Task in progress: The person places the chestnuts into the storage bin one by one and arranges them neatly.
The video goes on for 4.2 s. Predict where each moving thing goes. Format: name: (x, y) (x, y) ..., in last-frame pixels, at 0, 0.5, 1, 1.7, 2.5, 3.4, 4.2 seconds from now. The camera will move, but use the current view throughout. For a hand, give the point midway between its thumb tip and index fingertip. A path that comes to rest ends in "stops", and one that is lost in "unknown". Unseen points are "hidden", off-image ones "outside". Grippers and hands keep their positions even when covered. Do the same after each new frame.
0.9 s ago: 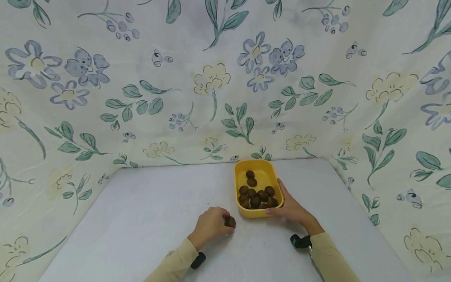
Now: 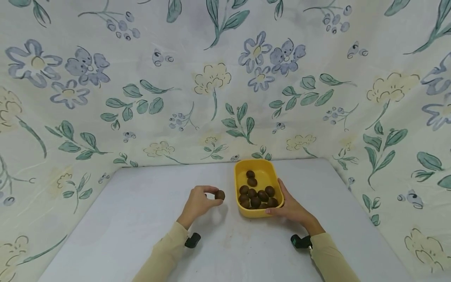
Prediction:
brown chestnut: (220, 195) (227, 183) (233, 172) (242, 175) (244, 177) (250, 181) (251, 181)
brown chestnut: (252, 182) (252, 182) (252, 182) (252, 182) (252, 182) (260, 182) (262, 182)
left hand: (210, 195) (217, 182) (222, 173) (231, 175) (234, 179) (234, 181) (234, 172)

